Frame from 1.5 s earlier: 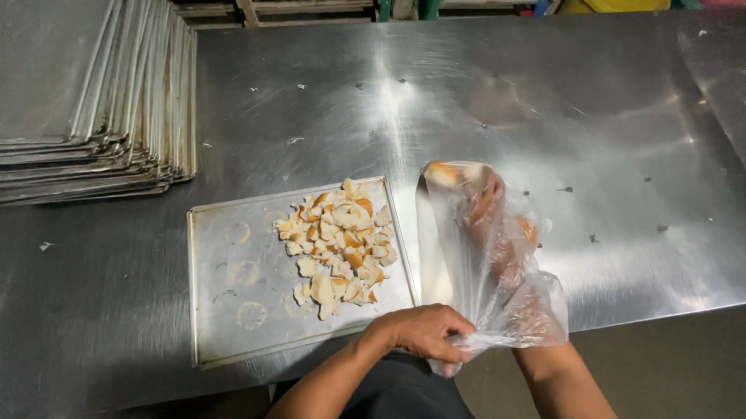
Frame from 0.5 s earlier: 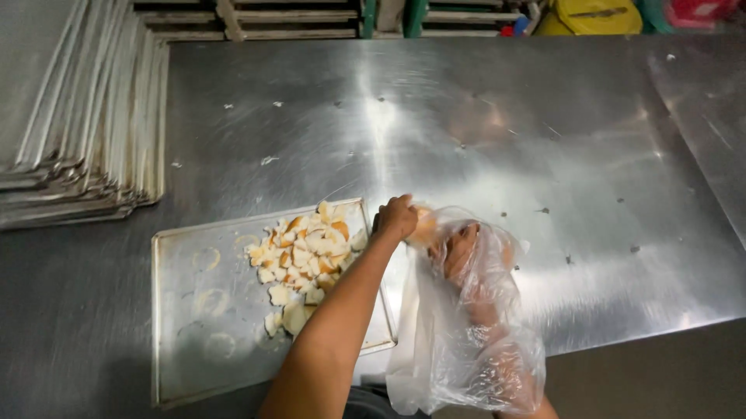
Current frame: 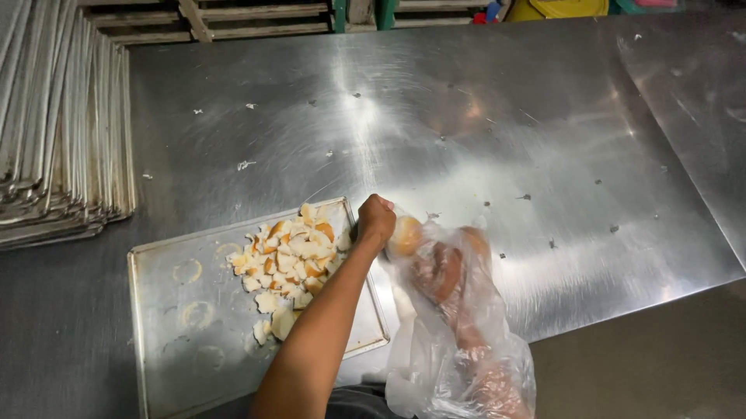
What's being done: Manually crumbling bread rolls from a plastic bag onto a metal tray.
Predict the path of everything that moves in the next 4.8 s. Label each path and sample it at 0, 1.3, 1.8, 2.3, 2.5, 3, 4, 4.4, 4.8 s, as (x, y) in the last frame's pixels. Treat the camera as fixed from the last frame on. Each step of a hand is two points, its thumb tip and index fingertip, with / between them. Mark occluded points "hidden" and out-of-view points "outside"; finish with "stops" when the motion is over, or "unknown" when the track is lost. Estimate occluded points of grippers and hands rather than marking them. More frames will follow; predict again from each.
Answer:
clear plastic bag: (457, 320) (436, 307) (428, 289) (428, 289) (428, 289) (438, 291) (475, 342) (489, 352) (505, 340)
round bread roll: (404, 235) hidden (243, 299) (193, 237) stops
round bread roll: (434, 268) hidden (256, 348) (165, 274) (180, 292) stops
round bread roll: (473, 243) (473, 243) (473, 243) (473, 243) (473, 243) (473, 243) (463, 242) (459, 259) (468, 249)
round bread roll: hidden (473, 270) (473, 270) (473, 270) (473, 270) (473, 270) (477, 301) (478, 313) (490, 309)
left hand: (390, 208)/(391, 209) (336, 171)/(332, 171) (111, 320)/(111, 316) (98, 403)/(101, 396) (172, 379)/(169, 361) (411, 405)/(428, 363) (447, 249)/(440, 228) (420, 213)/(424, 216) (430, 237)/(433, 239)

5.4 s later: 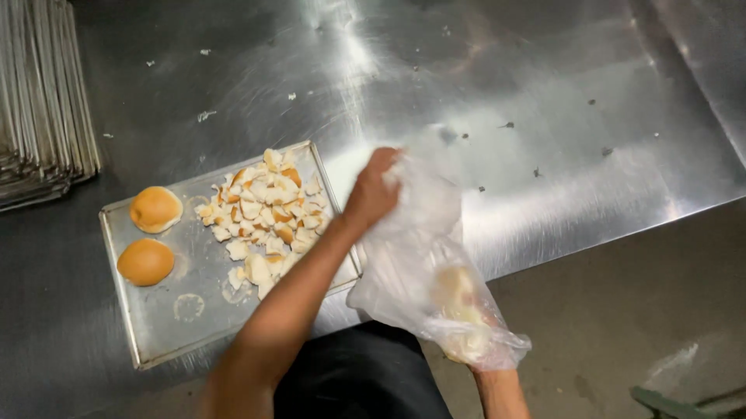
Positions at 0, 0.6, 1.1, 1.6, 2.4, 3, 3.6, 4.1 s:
clear plastic bag: (425, 262) (428, 237) (167, 380) outside outside outside outside outside
round bread roll: (455, 289) (427, 325) (245, 289) (69, 314) hidden hidden hidden hidden
round bread roll: (469, 334) (464, 368) (284, 327) (119, 367) hidden hidden hidden hidden
left hand: (384, 178)/(391, 151) (388, 212)/(384, 208) (51, 403)/(27, 408) outside outside outside outside outside
right hand: (482, 273)/(457, 272) (449, 322)/(434, 305) (272, 287)/(284, 249) (63, 414)/(36, 380) outside outside outside outside

